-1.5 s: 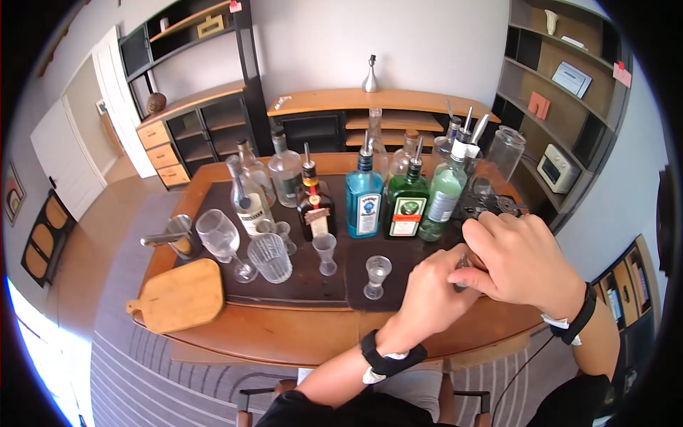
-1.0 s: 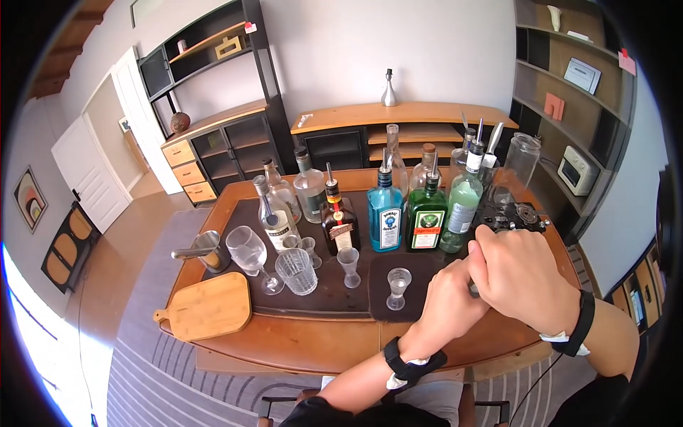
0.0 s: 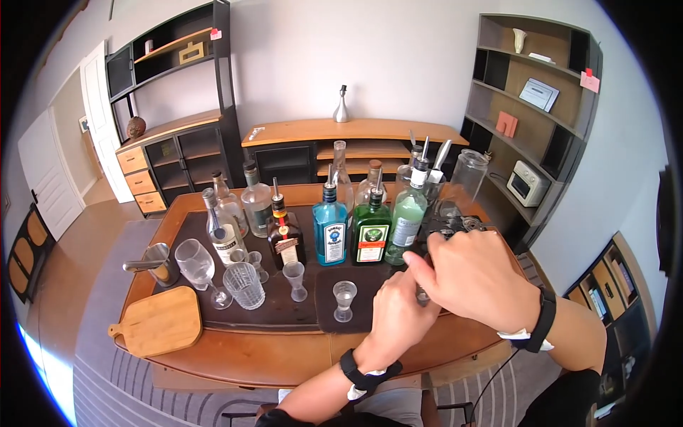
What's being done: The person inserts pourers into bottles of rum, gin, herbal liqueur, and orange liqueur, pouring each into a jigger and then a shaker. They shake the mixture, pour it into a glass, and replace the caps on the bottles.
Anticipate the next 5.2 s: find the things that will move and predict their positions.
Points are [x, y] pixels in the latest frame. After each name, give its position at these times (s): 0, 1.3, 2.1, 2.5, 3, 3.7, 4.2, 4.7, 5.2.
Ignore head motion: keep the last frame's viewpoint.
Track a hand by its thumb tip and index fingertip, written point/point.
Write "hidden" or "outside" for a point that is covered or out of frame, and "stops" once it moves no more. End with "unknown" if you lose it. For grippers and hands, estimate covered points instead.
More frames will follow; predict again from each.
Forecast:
clear whisky bottle with brown stopper: [424, 296] [293, 94] [284, 158] [285, 173] [285, 177] [296, 184] stops
steel shaker tin: hidden [419, 258] [419, 258] [419, 258] [419, 258] [419, 258] [419, 258] [455, 265] [448, 264]
left hand: [434, 291]/[427, 280] [267, 288]/[266, 283] [263, 287]/[263, 283] [263, 288]/[262, 283] [262, 287]/[260, 283] [254, 284]/[257, 289] [335, 312]/[319, 275] [350, 308]/[338, 280] [351, 306]/[344, 287]
right hand: [411, 268]/[445, 267] [278, 77]/[327, 52] [278, 149]/[302, 122] [279, 179]/[295, 156] [282, 190]/[295, 164] [272, 120]/[285, 101] [427, 346]/[426, 339] [445, 274]/[476, 241] [437, 271]/[462, 238]

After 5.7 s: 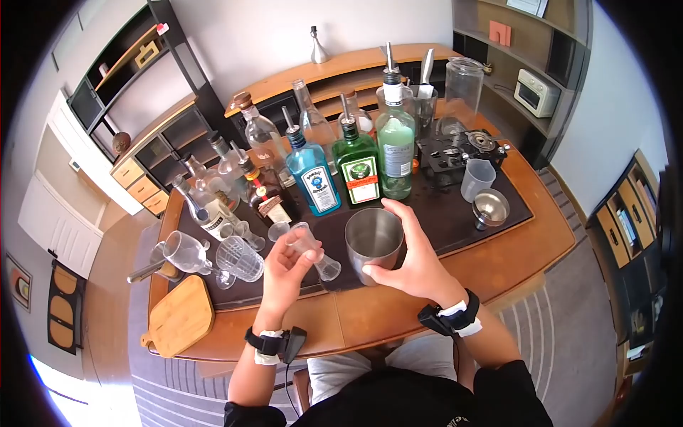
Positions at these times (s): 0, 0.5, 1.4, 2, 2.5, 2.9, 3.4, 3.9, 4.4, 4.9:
clear plastic jigger: [315, 253] [254, 242] [197, 219] [203, 218] [230, 225] [239, 214] [230, 231] [222, 227] [227, 223] [317, 239]
steel shaker tin: [374, 244] [356, 249] [356, 252] [356, 253] [356, 253] [356, 252] [356, 253] [357, 254] [358, 254] [369, 245]
left hand: [313, 252]/[306, 231] [232, 244]/[250, 192] [177, 248]/[193, 156] [179, 246]/[202, 152] [246, 222]/[249, 195] [210, 216]/[245, 158] [216, 259]/[218, 167] [211, 263]/[206, 165] [224, 251]/[211, 165] [328, 256]/[324, 214]
right hand: [369, 268]/[386, 200] [360, 272]/[369, 210] unknown

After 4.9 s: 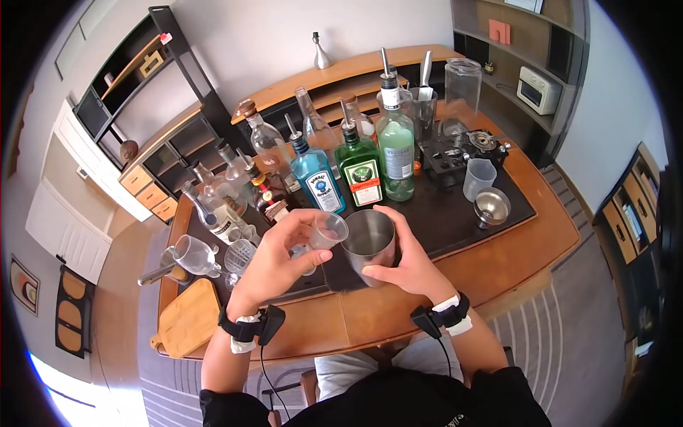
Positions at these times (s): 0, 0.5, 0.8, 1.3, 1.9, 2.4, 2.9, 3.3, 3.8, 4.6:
clear plastic jigger: [319, 239] [318, 234] [321, 226] [315, 211] [324, 210] [342, 218] [343, 224] [343, 225] [346, 224] [270, 268]
left hand: [330, 256]/[325, 216] [331, 252]/[332, 214] [328, 246]/[335, 206] [321, 230]/[335, 188] [322, 229]/[345, 196] [328, 235]/[356, 208] [326, 231]/[353, 209] [323, 229]/[353, 210] [324, 226]/[354, 205] [278, 271]/[259, 258]

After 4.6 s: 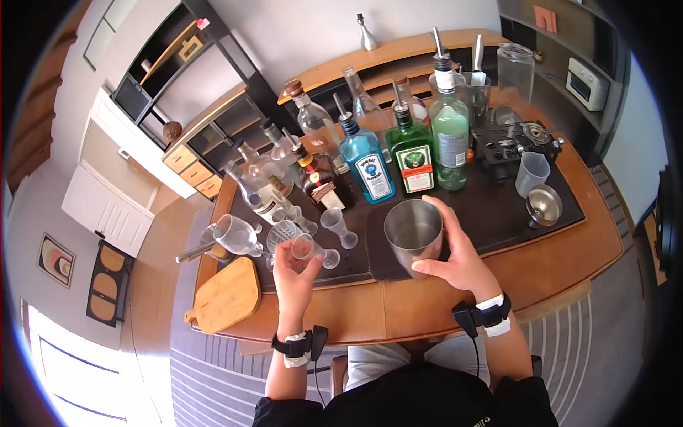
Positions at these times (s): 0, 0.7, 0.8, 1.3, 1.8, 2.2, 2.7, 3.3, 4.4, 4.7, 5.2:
steel shaker tin: [414, 236] [413, 236] [412, 235] [412, 235] [405, 257] [406, 257] [406, 257] [399, 269] [397, 269] [384, 270] [387, 284]
domed steel shaker lid: [542, 206] [542, 206] [542, 206] [542, 206] [541, 203] [543, 208] [467, 195] [384, 241] [376, 247] [395, 245] [409, 264]
left hand: [321, 256]/[303, 242] [328, 269]/[307, 251] [333, 279]/[306, 258] [439, 261]/[385, 214] [431, 284]/[383, 235] unknown
right hand: [415, 267]/[426, 198] [413, 268]/[425, 199] [414, 268]/[426, 198] [539, 228]/[564, 203] [530, 216]/[548, 195] [546, 218]/[541, 201] [483, 217]/[470, 170] [414, 254]/[375, 237] [376, 223]/[376, 221] [379, 238]/[367, 214] [385, 294]/[409, 223]

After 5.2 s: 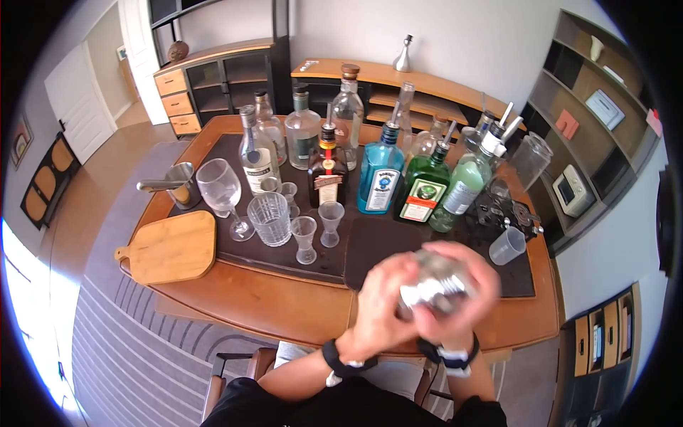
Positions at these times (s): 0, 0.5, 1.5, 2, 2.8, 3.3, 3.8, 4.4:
steel shaker tin: [411, 300] [469, 314] [442, 314] [478, 336] [468, 317] [427, 318] [383, 317] [440, 310]
domed steel shaker lid: [439, 287] [534, 389] [528, 374] [528, 426] [524, 403] [431, 391] [319, 349] hidden
left hand: [434, 308]/[417, 262] [498, 378]/[537, 350] [491, 367]/[529, 349] [503, 406]/[539, 375] [498, 374]/[525, 344] unknown
right hand: [413, 309]/[470, 255] [502, 377]/[549, 303] [493, 383]/[582, 332] [535, 394]/[595, 347] [563, 378]/[585, 328] [378, 300]/[410, 247] [311, 341]/[325, 311] [343, 355]/[377, 313]

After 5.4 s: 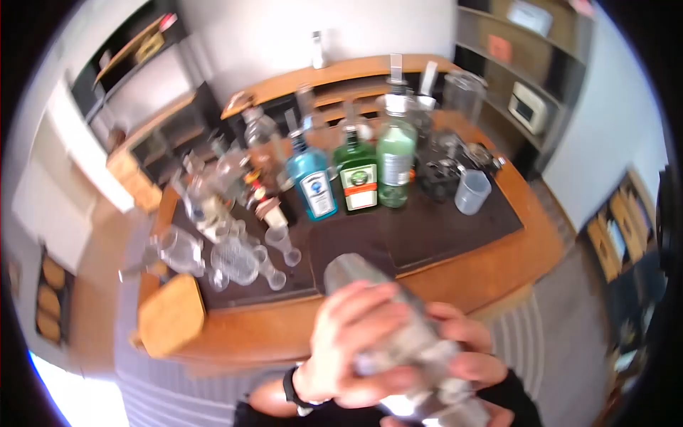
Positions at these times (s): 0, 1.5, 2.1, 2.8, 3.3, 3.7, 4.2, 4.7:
steel shaker tin: [361, 290] [356, 284] [388, 288] [356, 295] [372, 285] [345, 289] [343, 301] [331, 309]
domed steel shaker lid: [432, 384] [450, 341] [476, 362] [446, 378] [466, 370] [441, 342] [440, 323] [277, 379]
right hand: [375, 393]/[435, 337] [453, 352]/[513, 260] [523, 346]/[499, 268] [446, 406]/[481, 280] [473, 370]/[507, 284] [419, 369]/[475, 272] [426, 344]/[480, 255] [280, 418]/[263, 391]

